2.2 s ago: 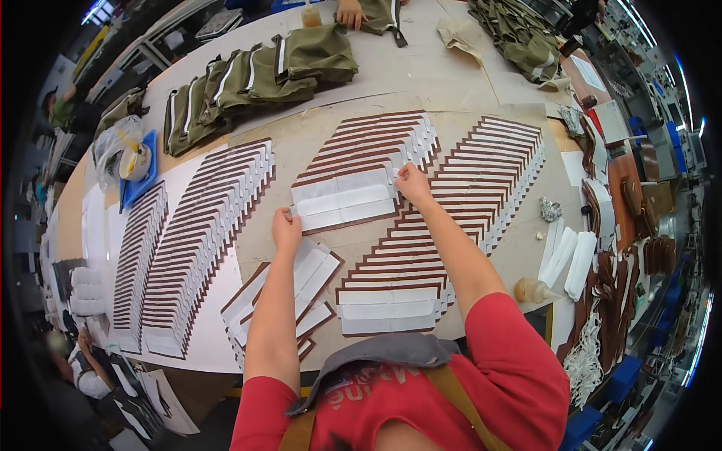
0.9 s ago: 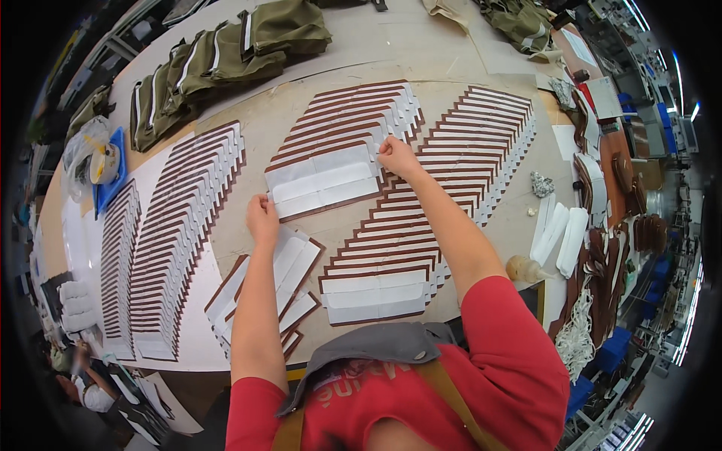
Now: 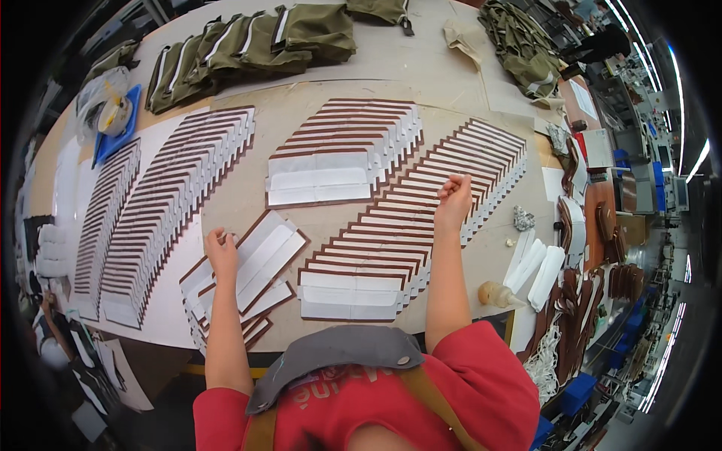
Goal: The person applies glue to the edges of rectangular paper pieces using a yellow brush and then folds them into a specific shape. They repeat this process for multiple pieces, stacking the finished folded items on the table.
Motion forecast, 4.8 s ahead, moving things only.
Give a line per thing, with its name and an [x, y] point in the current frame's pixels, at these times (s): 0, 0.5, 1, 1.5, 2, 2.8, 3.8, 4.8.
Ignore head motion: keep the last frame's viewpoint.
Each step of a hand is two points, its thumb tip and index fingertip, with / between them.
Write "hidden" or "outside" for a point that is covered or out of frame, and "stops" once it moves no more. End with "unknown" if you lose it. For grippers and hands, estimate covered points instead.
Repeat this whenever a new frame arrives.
bunch of overlapping white and brown panels: [363, 262] [363, 262] [363, 262] [363, 262] [363, 262] [377, 265] [383, 266] [416, 263]
left hand: [229, 237]/[223, 230] [330, 214]/[330, 197] [342, 210]/[349, 194] [342, 210]/[349, 194] [344, 216]/[346, 203] [364, 265]/[359, 242] unknown
right hand: [467, 177]/[451, 176] [391, 163]/[390, 159] [370, 151]/[371, 152] [369, 151]/[374, 153] [403, 183]/[404, 176] [393, 219]/[395, 200] [399, 191]/[398, 198] [416, 217]/[414, 228]

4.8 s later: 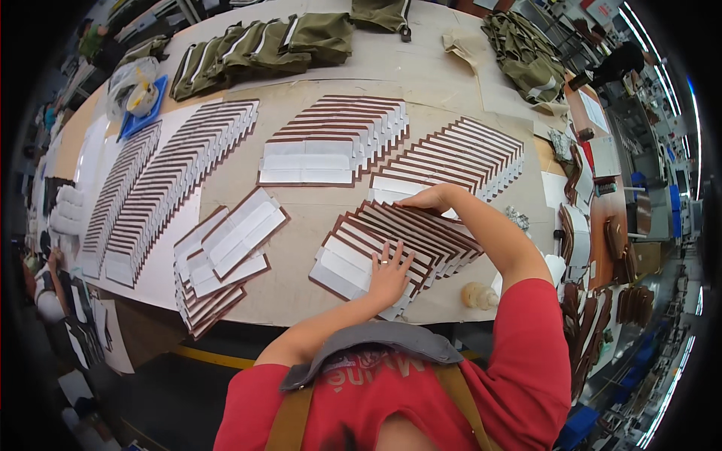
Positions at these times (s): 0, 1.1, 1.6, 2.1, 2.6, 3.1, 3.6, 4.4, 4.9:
white rectangular panel with brown edges: [245, 233] [246, 233] [259, 210] [305, 176] [305, 176] [305, 175] [305, 175] [307, 172] [297, 173]
white rectangular panel with brown edges: [230, 275] [230, 275] [230, 275] [230, 275] [230, 275] [230, 275] [230, 275] [230, 275] [213, 269]
left hand: [407, 277]/[412, 253] [222, 263]/[208, 260] [219, 233]/[218, 233] [261, 183]/[255, 183] [262, 182]/[256, 182] [265, 182]/[259, 179] [264, 181]/[258, 178] [261, 204]/[256, 188] [201, 287]/[190, 278]
right hand: [393, 204]/[395, 219] [281, 203]/[287, 193] [306, 204]/[310, 198] [352, 171]/[357, 173] [350, 173]/[357, 174] [351, 166]/[360, 171] [350, 172]/[361, 174] [357, 162]/[364, 168] [260, 229]/[267, 221]

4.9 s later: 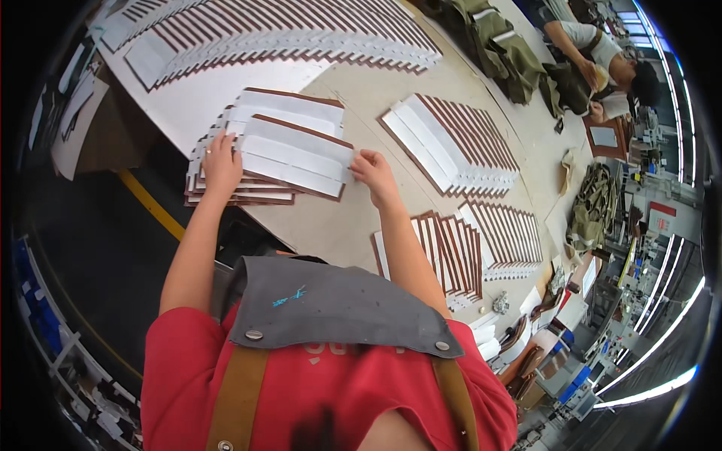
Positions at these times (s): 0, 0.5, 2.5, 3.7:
white rectangular panel with brown edges: [294, 157] [297, 165] [289, 139] [295, 154]
left hand: [239, 151]/[235, 132] [249, 153]/[241, 138] [235, 123]/[231, 119] [263, 131]/[265, 127]
right hand: [359, 157]/[363, 152] [335, 177]/[349, 165] [343, 118]/[351, 109] [354, 166]/[350, 159]

